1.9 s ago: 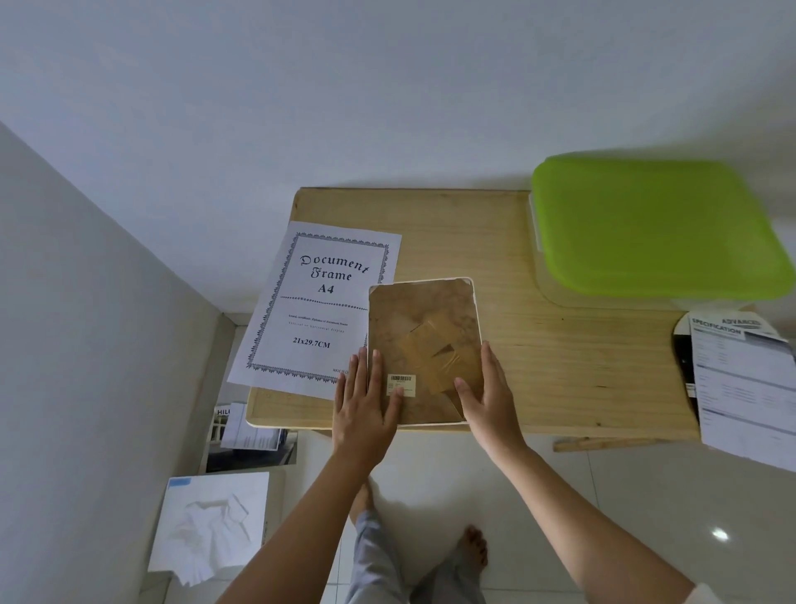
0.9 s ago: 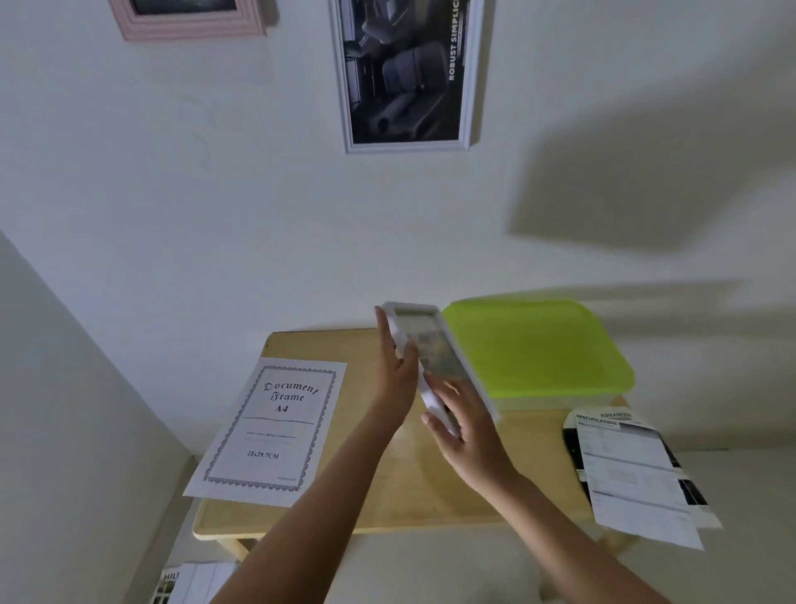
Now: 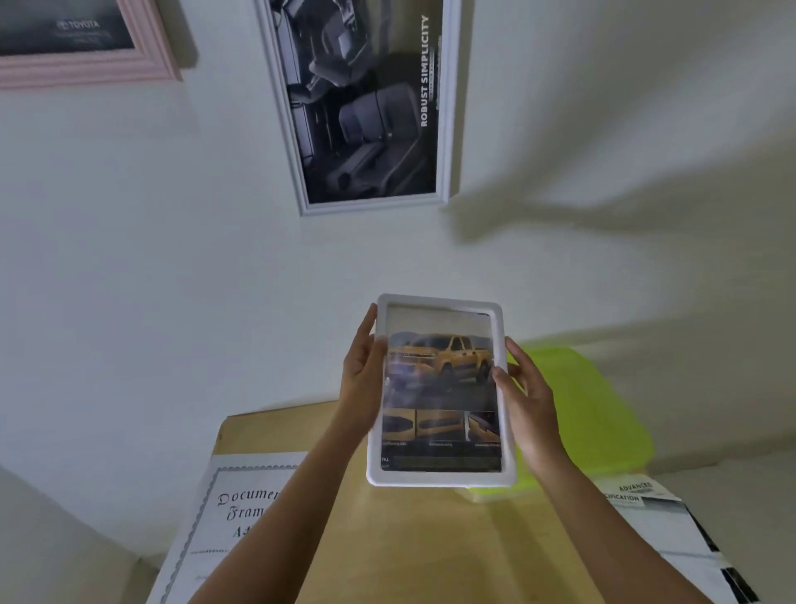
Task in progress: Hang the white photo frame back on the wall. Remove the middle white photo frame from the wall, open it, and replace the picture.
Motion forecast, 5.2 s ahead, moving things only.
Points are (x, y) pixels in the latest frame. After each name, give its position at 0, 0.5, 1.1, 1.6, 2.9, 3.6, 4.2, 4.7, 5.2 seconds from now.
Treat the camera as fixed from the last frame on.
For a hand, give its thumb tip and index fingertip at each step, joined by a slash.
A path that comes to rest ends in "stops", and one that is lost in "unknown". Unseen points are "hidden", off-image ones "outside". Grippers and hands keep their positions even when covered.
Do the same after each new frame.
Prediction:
small white frame with yellow truck photo: (442, 391) (576, 171) outside outside outside outside outside outside outside
large white photo frame: (364, 93) (364, 93) (364, 93) (364, 93) (364, 93) (364, 93) (364, 93) (364, 93) (366, 71)
double-sided car picture: (364, 93) (364, 93) (364, 93) (364, 93) (364, 93) (364, 93) (364, 93) (364, 93) (367, 73)
left hand: (380, 341)/(378, 310) (535, 136)/(520, 91) outside outside outside outside outside outside (291, 119)/(256, 73)
right hand: (495, 371)/(503, 341) (647, 133)/(657, 94) outside outside outside outside outside (531, 6)/outside (443, 103)/(456, 62)

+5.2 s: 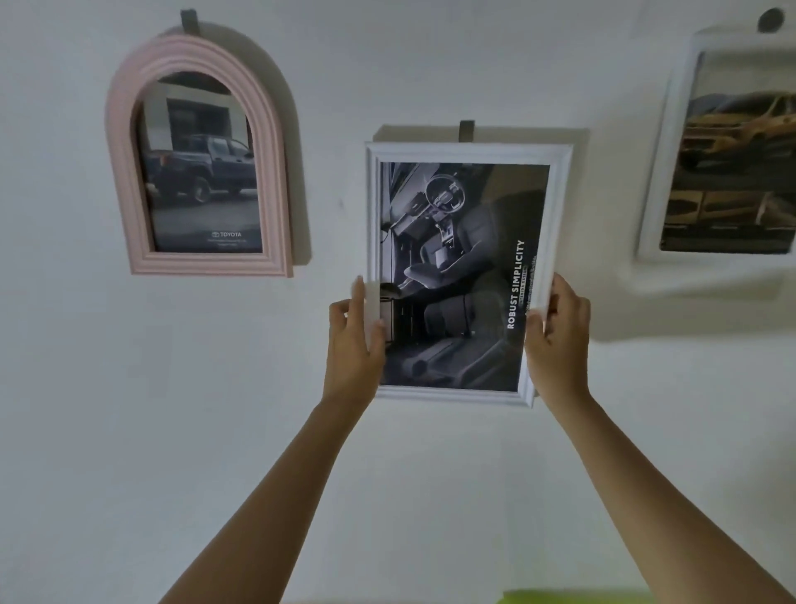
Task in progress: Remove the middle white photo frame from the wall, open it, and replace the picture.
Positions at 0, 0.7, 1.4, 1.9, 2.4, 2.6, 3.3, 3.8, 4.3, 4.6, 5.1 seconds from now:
large white photo frame: (458, 276) (464, 338) outside outside outside outside outside outside outside outside outside
double-sided car picture: (458, 276) (464, 338) outside outside hidden hidden hidden hidden hidden hidden hidden
left hand: (378, 313)/(356, 273) (366, 366)/(347, 316) outside outside/(290, 600) outside/(168, 592) outside outside outside outside outside outside
right hand: (535, 309)/(550, 274) (561, 368)/(579, 328) outside outside outside outside outside outside outside outside outside

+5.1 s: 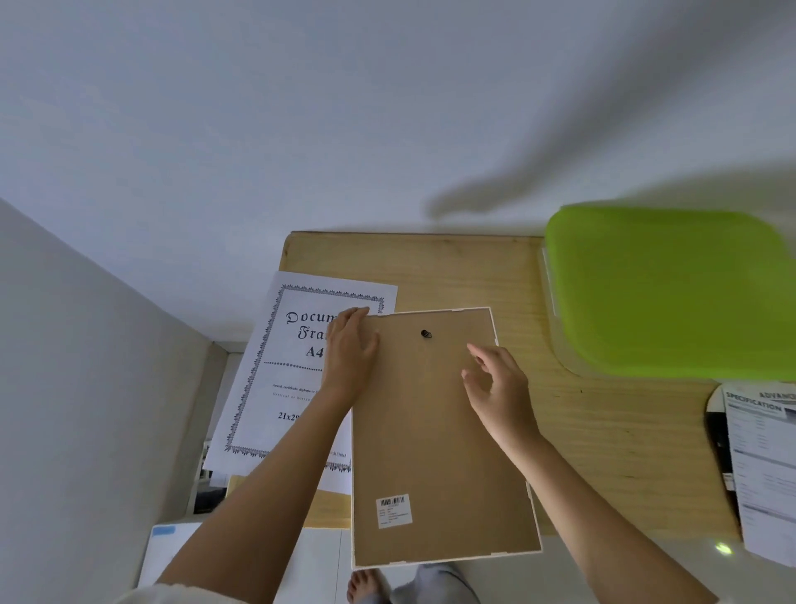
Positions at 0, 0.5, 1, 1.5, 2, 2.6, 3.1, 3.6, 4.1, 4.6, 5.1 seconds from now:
large white photo frame: (435, 430) (435, 432) (433, 430) (435, 428) (439, 427) (445, 415) (448, 410) (452, 408) (451, 409) (450, 410) (447, 414)
brown backing board: (435, 430) (436, 428) (433, 425) (434, 424) (437, 424) (443, 415) (446, 412) stops
left hand: (374, 331)/(365, 308) (383, 310)/(386, 310) (377, 313)/(378, 308) (351, 360)/(352, 344) (351, 363)/(352, 345) (352, 432)/(357, 405) (353, 443)/(357, 414) (360, 451)/(362, 415) (360, 453)/(361, 416) (362, 443)/(364, 416) (372, 443)/(364, 417)
right hand: (467, 371)/(469, 345) (434, 338)/(425, 331) (435, 329)/(424, 329) (438, 330)/(426, 327) (439, 327)/(428, 327) (444, 326)/(432, 323) (447, 324)/(435, 321) (450, 325)/(437, 322) (447, 326)/(435, 322) (444, 327)/(433, 323) (440, 321)/(431, 316)

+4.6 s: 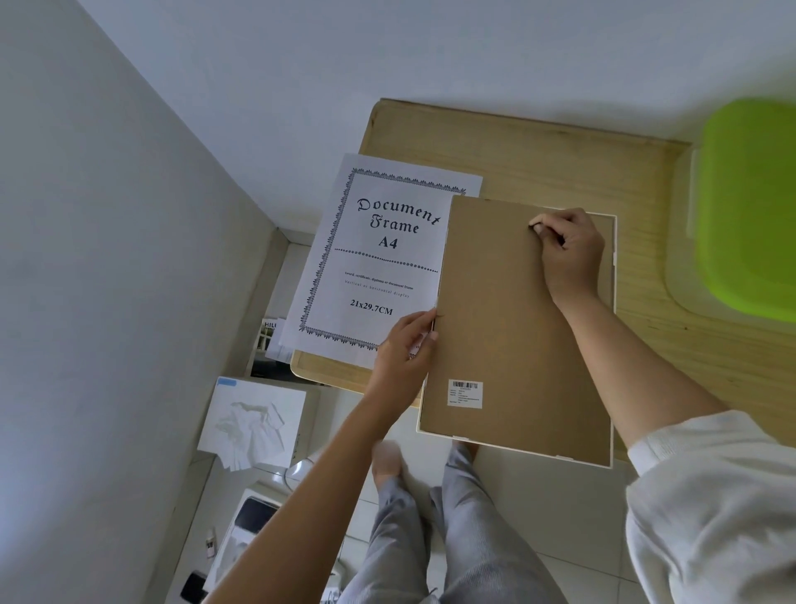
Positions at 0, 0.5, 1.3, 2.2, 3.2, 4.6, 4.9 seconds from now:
brown backing board: (524, 324) (522, 320) (518, 309) (480, 317) (757, 532) (710, 468) (712, 469)
left hand: (433, 332)/(437, 308) (443, 334)/(438, 307) (434, 328)/(438, 301) (380, 316)/(378, 273) (645, 492)/(650, 444) (638, 468)/(614, 410) (633, 489)/(610, 436)
right hand: (542, 231)/(530, 225) (541, 223)/(531, 215) (533, 213)/(523, 206) (580, 294)/(591, 258) outside (765, 493)/outside (727, 478)/(746, 438)

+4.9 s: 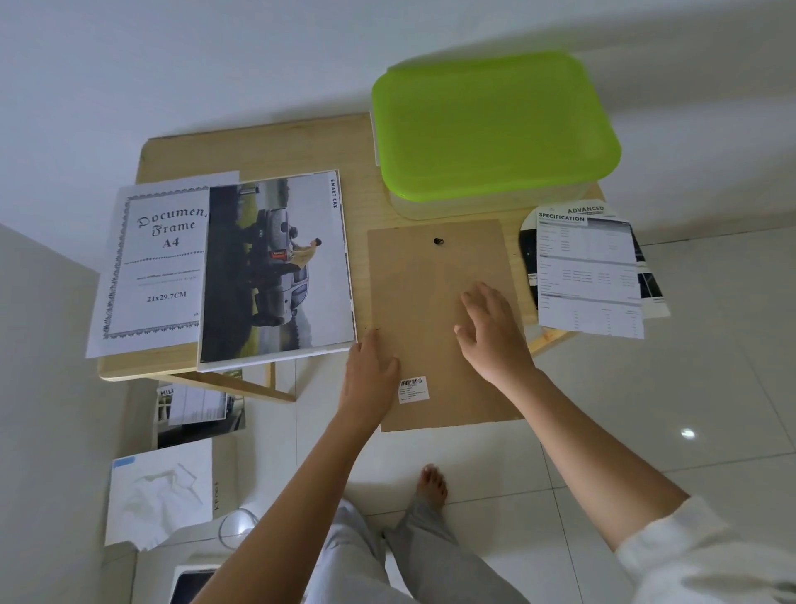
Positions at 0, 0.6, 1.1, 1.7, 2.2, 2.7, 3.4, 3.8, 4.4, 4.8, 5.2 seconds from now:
double-sided car picture: (277, 265) (277, 265) (277, 265) (277, 265) (277, 265) (274, 264) (274, 266) (272, 265) (263, 254) (295, 210) (473, 274)
left hand: (392, 354)/(375, 326) (447, 330)/(431, 290) (387, 321)/(371, 287) (248, 320)/(213, 290) (243, 319)/(221, 298) (241, 320)/(218, 295) (243, 321)/(215, 291) (246, 321)/(213, 289) (236, 308)/(214, 285) (256, 268)/(246, 246) (410, 304)/(395, 267)
right hand: (459, 322)/(466, 290) (459, 315)/(471, 276) (427, 308)/(437, 274) (295, 298)/(332, 264) (289, 294)/(333, 260) (290, 299)/(329, 262) (320, 294)/(336, 275) (329, 291)/(338, 272) (320, 275)/(324, 240) (361, 242)/(368, 196) (553, 300)/(566, 264)

